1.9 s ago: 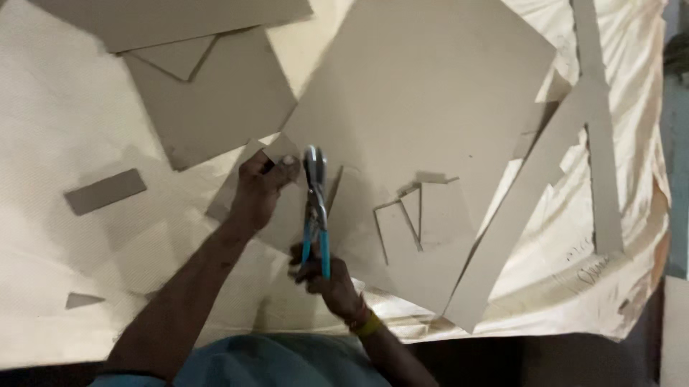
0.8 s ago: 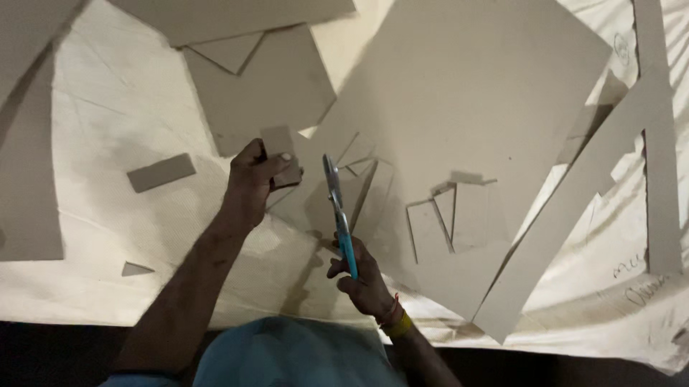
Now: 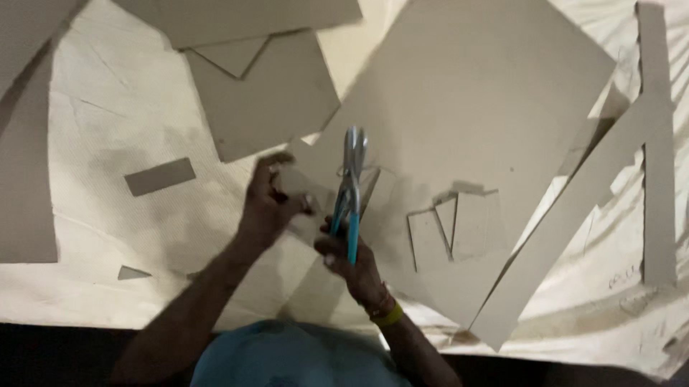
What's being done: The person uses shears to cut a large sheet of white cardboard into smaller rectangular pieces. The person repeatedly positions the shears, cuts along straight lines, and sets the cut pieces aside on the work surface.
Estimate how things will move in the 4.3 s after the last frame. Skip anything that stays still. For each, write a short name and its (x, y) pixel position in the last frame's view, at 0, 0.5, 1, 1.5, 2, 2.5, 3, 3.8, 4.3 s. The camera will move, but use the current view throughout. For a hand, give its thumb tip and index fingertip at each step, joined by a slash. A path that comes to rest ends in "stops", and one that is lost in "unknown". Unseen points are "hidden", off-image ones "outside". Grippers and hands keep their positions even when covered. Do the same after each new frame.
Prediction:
teal-handled metal shears: (351, 185) (363, 166) (341, 209) (337, 208) (335, 211) (334, 210) (333, 212) (406, 260) (353, 229)
small grey cardboard piece: (295, 185) (317, 225) (303, 139) (312, 143) (316, 148) (312, 155) (307, 165) (360, 166) (360, 166)
small grey cardboard piece: hidden (275, 202) (275, 202) hidden hidden hidden hidden (290, 168) (282, 178)
left hand: (307, 195)/(292, 166) (322, 231)/(320, 218) (302, 140)/(298, 124) (307, 144)/(303, 130) (311, 151)/(308, 138) (312, 159)/(306, 144) (321, 175)/(310, 167) (308, 197)/(285, 159) (292, 183)/(285, 194)
right hand: (328, 257)/(331, 220) (346, 241)/(339, 220) (336, 282)/(322, 268) (331, 287)/(318, 269) (328, 274)/(318, 238) (327, 254)/(324, 238) (326, 251)/(325, 239) (373, 329)/(371, 290) (348, 305)/(342, 255)

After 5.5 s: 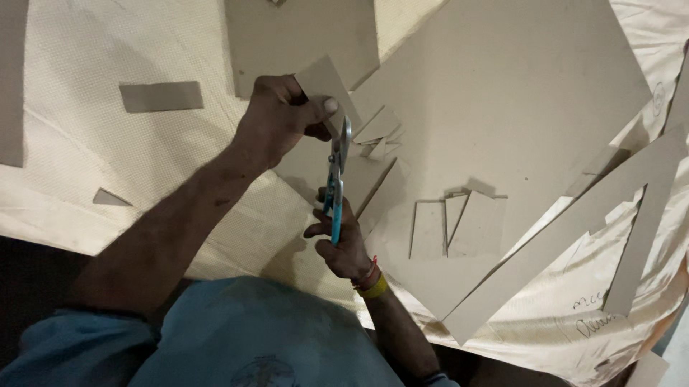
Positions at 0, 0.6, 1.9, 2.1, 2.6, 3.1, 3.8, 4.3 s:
teal-handled metal shears: (337, 174) (338, 167) (341, 227) (353, 251) (467, 333) (505, 337) (512, 281) (645, 326)
small grey cardboard piece: (377, 126) (377, 126) (377, 126) (377, 126) (377, 126) (366, 123) (346, 211) hidden
small grey cardboard piece: (327, 95) (334, 94) (292, 120) (322, 123) (355, 126) (377, 128) (360, 224) hidden
left hand: (333, 102)/(334, 103) (341, 110)/(339, 118) (292, 129)/(284, 115) (309, 135)/(304, 94) (398, 147)/(401, 107) (352, 129)/(363, 96) (336, 174)/(347, 163) (340, 129)/(336, 102)
right hand: (322, 244)/(315, 200) (317, 218)/(315, 200) (321, 297)/(310, 276) (332, 308)/(327, 280) (399, 367)/(406, 345) (431, 349)/(438, 337) (450, 288)/(457, 291) (391, 219)/(392, 203)

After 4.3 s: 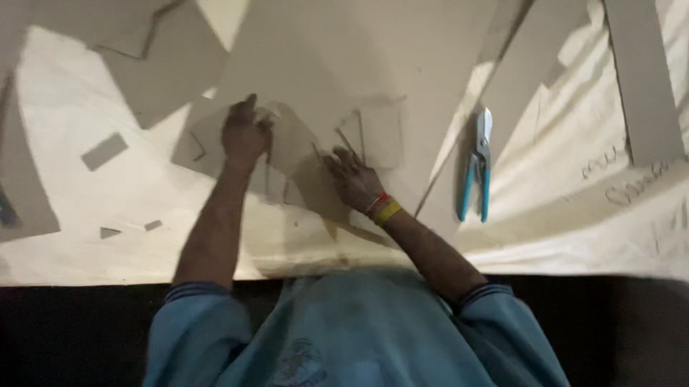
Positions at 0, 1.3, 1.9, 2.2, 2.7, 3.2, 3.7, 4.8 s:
teal-handled metal shears: (479, 161) (479, 161) (479, 161) (479, 161) (479, 161) (550, 160) (487, 235) (374, 91)
small grey cardboard piece: hidden outside (372, 238) (504, 212) (636, 151) stops
small grey cardboard piece: hidden outside (379, 243) (509, 214) (633, 153) stops
narrow grey cardboard strip: (277, 167) (277, 167) (277, 167) (378, 169) (288, 200) (206, 229) stops
grey cardboard rectangle: (336, 156) (336, 156) (336, 156) (336, 156) (336, 156) (336, 156) (393, 173) (320, 195)
triangular cardboard scrap: (109, 232) (173, 346) hidden hidden hidden hidden hidden hidden
tiny cardboard sliver: (153, 226) (202, 386) hidden hidden hidden hidden hidden hidden
left hand: (267, 121)/(251, 100) (105, 367)/(114, 347) (347, 222)/(345, 211) (367, 195)/(342, 160) (299, 196)/(276, 173) (370, 191)/(332, 158) (378, 185)/(354, 132) (327, 213)/(317, 191)
right hand: (341, 180)/(330, 164) (193, 274)/(154, 260) (355, 247)/(357, 228) (469, 231)/(476, 219) (563, 189)/(582, 188) (489, 213)/(500, 210) (426, 270)/(426, 264) (376, 166)/(375, 155)

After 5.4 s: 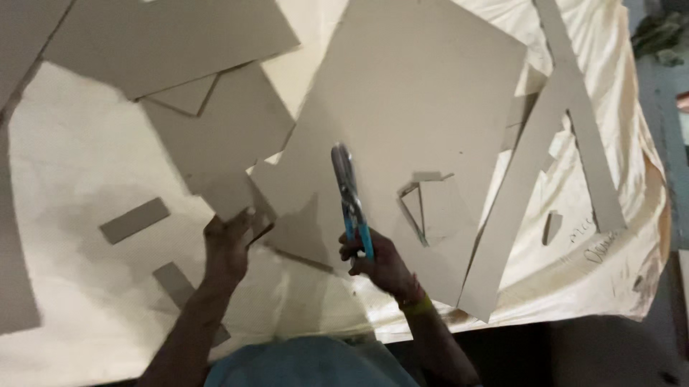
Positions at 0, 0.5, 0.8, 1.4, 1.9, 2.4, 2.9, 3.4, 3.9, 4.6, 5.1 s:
teal-handled metal shears: (351, 204) (301, 248) (298, 257) (298, 296) (322, 271) (318, 274) (334, 221) (314, 223) (311, 216) (317, 223) (304, 208)
grey cardboard rectangle: (237, 204) (270, 215) (276, 228) (276, 258) (307, 249) (290, 239) (257, 186) (260, 173) (272, 161) (265, 173) (265, 164)
left hand: (265, 225)/(269, 212) (296, 227)/(306, 223) (302, 247)/(309, 265) (301, 263)/(315, 269) (310, 272)/(313, 267) (286, 242)/(296, 247) (277, 180)/(279, 179) (291, 175)/(291, 174) (306, 176)/(307, 183) (314, 181)/(310, 182) (313, 192)/(311, 181)
right hand: (351, 264)/(342, 248) (344, 319)/(334, 316) (361, 265)/(365, 238) (317, 284)/(320, 269) (310, 261)/(315, 256) (345, 341)/(328, 333) (345, 274)/(334, 236) (330, 291)/(316, 274) (334, 283)/(324, 237) (327, 272)/(316, 256) (322, 269)/(316, 253)

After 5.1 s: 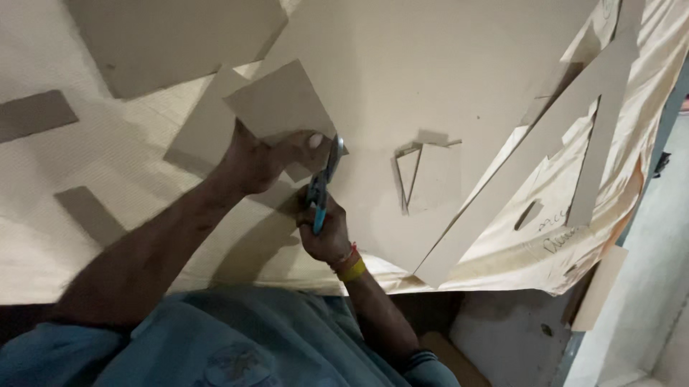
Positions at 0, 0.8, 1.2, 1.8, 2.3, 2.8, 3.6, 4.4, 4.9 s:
teal-handled metal shears: (324, 181) (345, 184) (332, 166) (324, 161) (327, 164) (323, 158) (320, 157) (349, 240) (373, 272)
grey cardboard rectangle: (285, 116) (249, 116) (270, 103) (299, 87) (304, 77) (320, 79) (292, 95) (303, 151) (383, 96)
left hand: (320, 139)/(317, 122) (266, 143)/(272, 92) (261, 104)/(264, 105) (297, 89)/(307, 107) (304, 96)/(307, 105) (309, 94)/(313, 107) (316, 122)/(311, 115) (290, 133)/(274, 146) (371, 99)/(340, 63)
right hand: (305, 218)/(300, 201) (330, 251)/(319, 235) (325, 242)/(313, 205) (316, 232)/(300, 219) (314, 229)/(306, 187) (312, 205)/(307, 191) (300, 201)/(299, 187) (321, 305)/(315, 289) (370, 323)/(368, 307)

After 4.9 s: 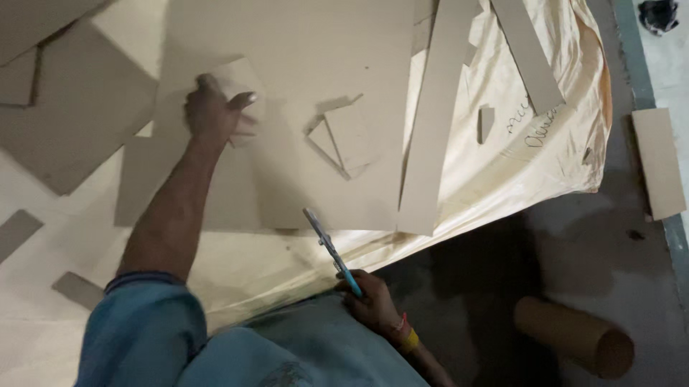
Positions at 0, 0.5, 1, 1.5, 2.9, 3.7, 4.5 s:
teal-handled metal shears: (331, 249) (364, 226) (361, 227) (395, 248) (263, 188) (224, 136) (225, 171)
grey cardboard rectangle: (352, 134) (352, 134) (352, 134) (340, 132) (123, 231) (159, 196) (52, 134)
left hand: (249, 95)/(206, 79) (180, 231)/(174, 222) (318, 171)/(341, 151) (303, 150)/(297, 140) (197, 206)/(177, 187) (199, 197)/(207, 196) (125, 130)/(138, 127)
right hand: (345, 298)/(339, 284) (368, 263)/(368, 259) (370, 272)/(364, 277) (382, 290)/(371, 292) (274, 244)/(261, 245) (235, 202)/(231, 183) (259, 239)/(240, 234)

